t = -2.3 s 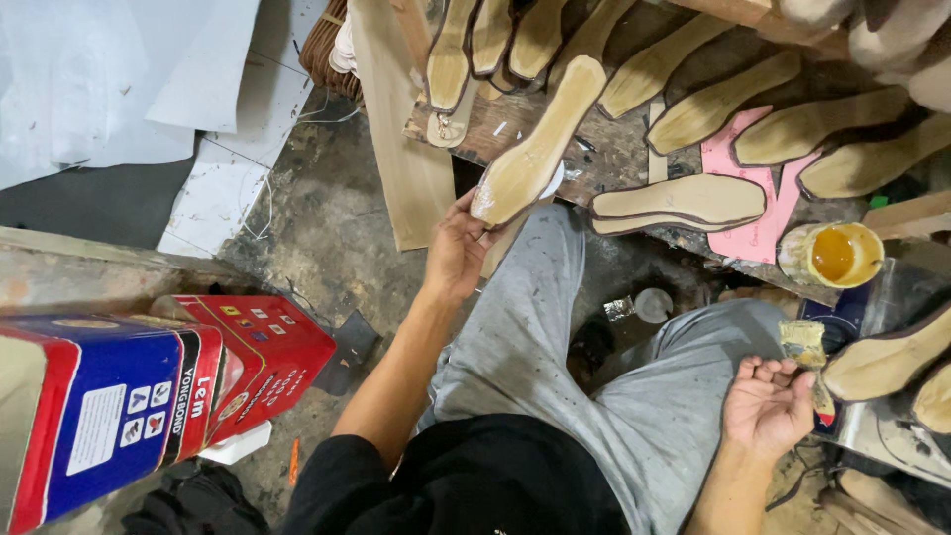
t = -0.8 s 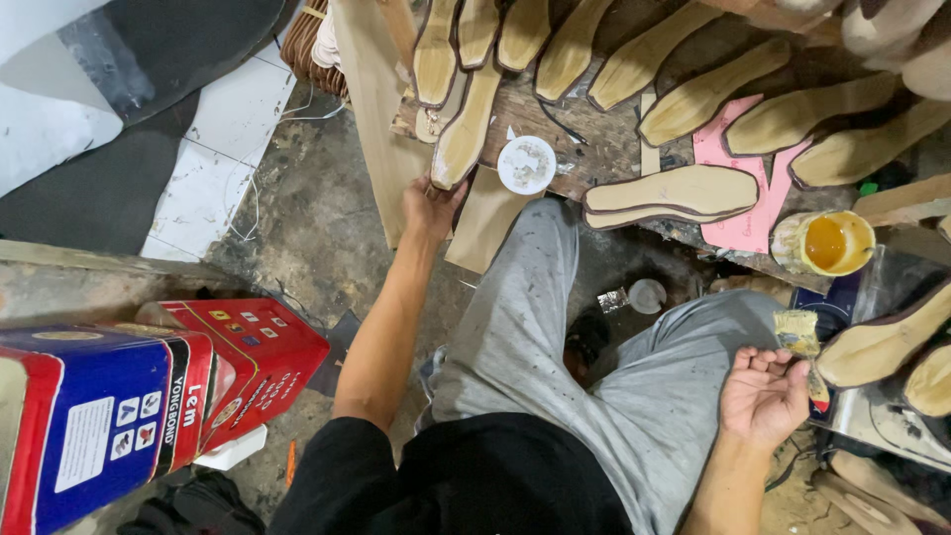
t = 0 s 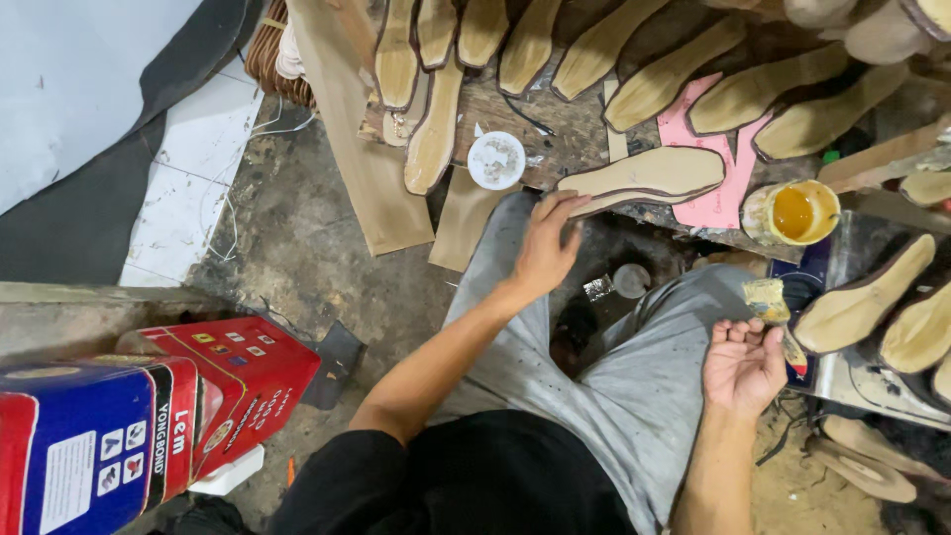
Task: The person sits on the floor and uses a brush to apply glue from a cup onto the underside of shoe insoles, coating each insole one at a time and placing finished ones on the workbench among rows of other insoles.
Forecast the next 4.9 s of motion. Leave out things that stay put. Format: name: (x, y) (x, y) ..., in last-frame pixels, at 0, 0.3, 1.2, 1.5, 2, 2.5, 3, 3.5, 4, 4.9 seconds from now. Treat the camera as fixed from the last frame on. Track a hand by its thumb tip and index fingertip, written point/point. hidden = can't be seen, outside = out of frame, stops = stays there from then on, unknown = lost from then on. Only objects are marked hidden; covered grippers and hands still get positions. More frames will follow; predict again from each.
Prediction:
tan insole with dark brown edge: (645, 174) (653, 174) (531, 294) (517, 293) (571, 299) (583, 267) (556, 232) (493, 223) (540, 277) (581, 263)
glue brush with red-tipped handle: (777, 322) (777, 326) (840, 217) (902, 218) (773, 261) (617, 319) (583, 371) (814, 212) (811, 246) (611, 329)
left hand: (578, 227)/(587, 195) (618, 205)/(632, 169) (505, 293)/(537, 253) (488, 275)/(534, 231) (565, 274)/(613, 233) (557, 224)/(611, 207) (541, 211)/(564, 169) (442, 236)/(504, 188) (518, 268)/(564, 219) (548, 228)/(607, 216)
right hand: (785, 326)/(775, 324) (784, 330)/(773, 327) (819, 230)/(832, 230) (848, 233)/(853, 231) (737, 258)/(735, 245) (591, 322)/(593, 309) (569, 370)/(571, 344) (797, 223)/(806, 212) (765, 251)/(765, 245) (587, 329)/(586, 316)

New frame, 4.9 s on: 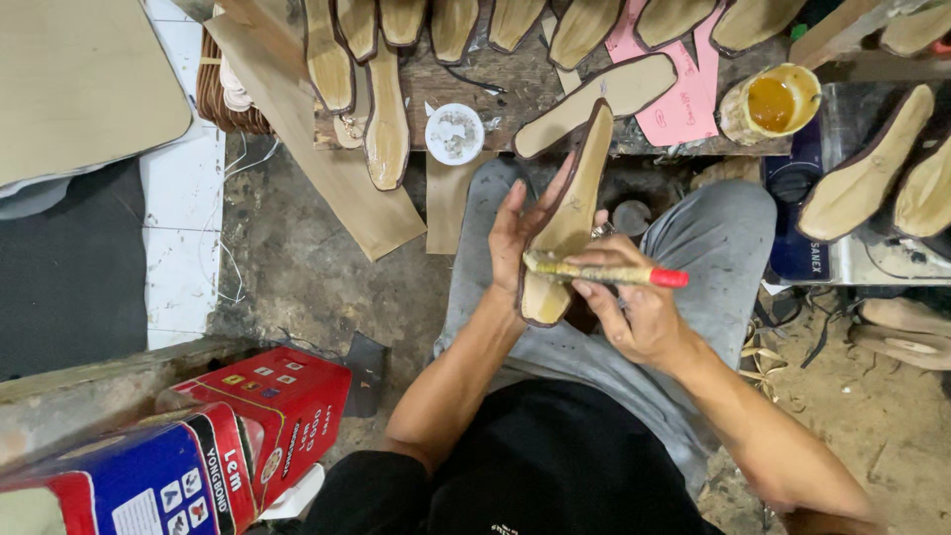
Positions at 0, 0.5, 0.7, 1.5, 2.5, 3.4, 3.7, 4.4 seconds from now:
tan insole with dark brown edge: (566, 215) (547, 215) (529, 208) (540, 210) (517, 201) (515, 160) (387, 133) (510, 7)
glue brush with red-tipped handle: (605, 272) (633, 239) (605, 314) (610, 287) (646, 261) (731, 184) (807, 213) (791, 245)
left hand: (520, 189)/(576, 160) (538, 205)/(562, 148) (522, 196)/(533, 142) (524, 206)/(538, 144) (504, 191)/(520, 140) (495, 243)/(484, 210) (405, 212)/(387, 183) (485, 79)/(478, 31)
right hand: (582, 279)/(577, 266) (600, 249)/(595, 237) (582, 308)/(573, 287) (588, 292)/(578, 270) (625, 270)/(613, 257) (736, 197)/(717, 176) (814, 219)/(792, 199) (802, 246)/(788, 233)

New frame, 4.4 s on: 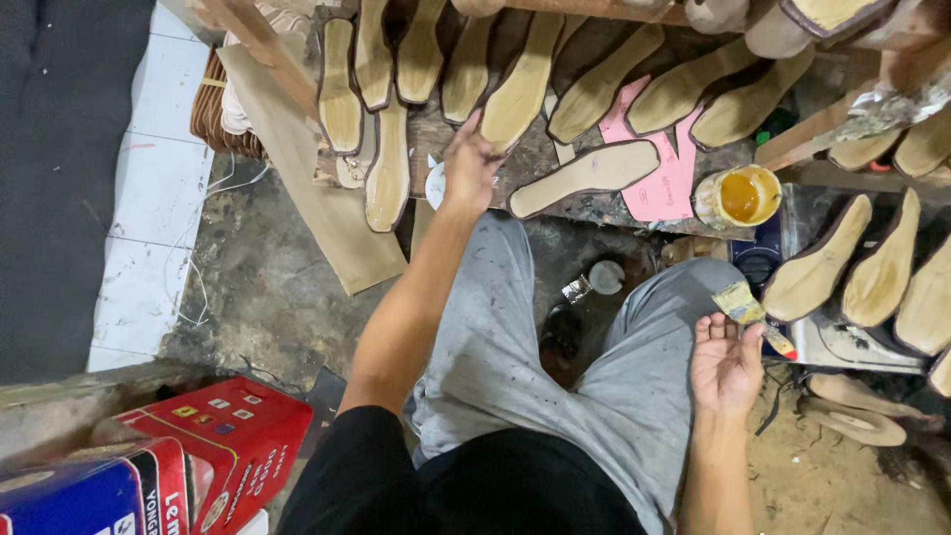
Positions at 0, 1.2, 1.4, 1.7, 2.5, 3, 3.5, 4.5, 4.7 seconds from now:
tan insole with dark brown edge: (522, 83) (440, 174) stops
tan insole with dark brown edge: (585, 175) (585, 175) (585, 175) (585, 175) (572, 273) (525, 328) (599, 322) (566, 263) (574, 258)
glue brush with red-tipped handle: (755, 321) (754, 311) (753, 309) (746, 312) (812, 260) (788, 188) (756, 258) (637, 380) (647, 309)
left hand: (488, 139)/(485, 96) (445, 240)/(438, 203) (442, 231)/(439, 201) (500, 263)/(490, 238) (567, 262)/(577, 211) (499, 276)/(537, 249) (584, 286)/(615, 243) (548, 239)/(567, 197) (554, 232)/(582, 189)
right hand: (764, 324)/(752, 310) (765, 314)/(749, 301) (762, 313)/(743, 302) (755, 316)/(740, 302) (786, 251)/(776, 248) (780, 207)/(784, 208) (720, 263)/(717, 250) (599, 379)/(591, 356) (620, 311)/(617, 296)

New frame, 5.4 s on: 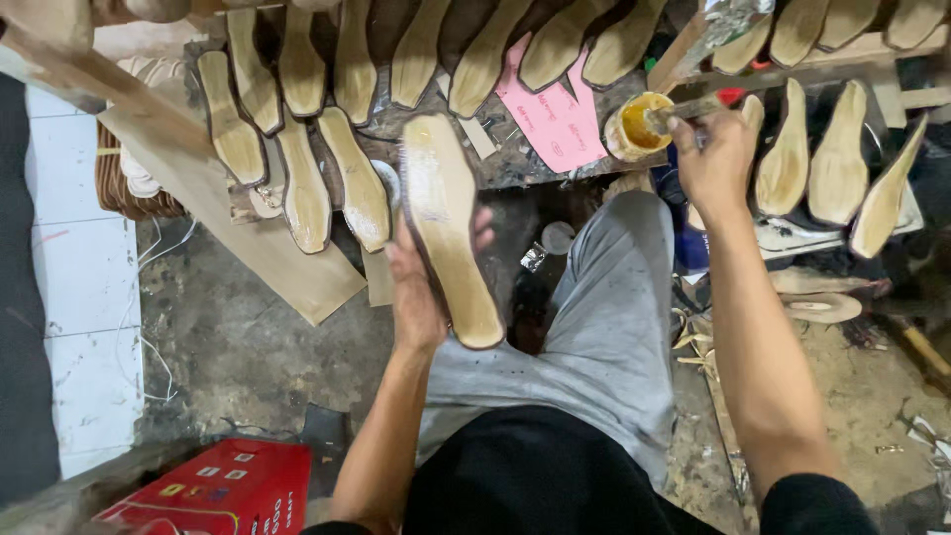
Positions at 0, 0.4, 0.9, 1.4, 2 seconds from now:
tan insole with dark brown edge: (449, 229) (442, 258) (525, 270) (524, 228) (505, 225)
glue brush with red-tipped handle: (694, 108) (689, 94) (672, 142) (568, 257) (583, 250)
left hand: (388, 248)/(436, 190) (375, 252)/(422, 206) (487, 277)/(537, 213) (458, 215)/(526, 187) (473, 227)/(502, 172)
right hand: (678, 122)/(684, 117) (674, 119)/(683, 119) (634, 158)/(626, 149) (542, 272)/(536, 258) (552, 262)/(548, 243)

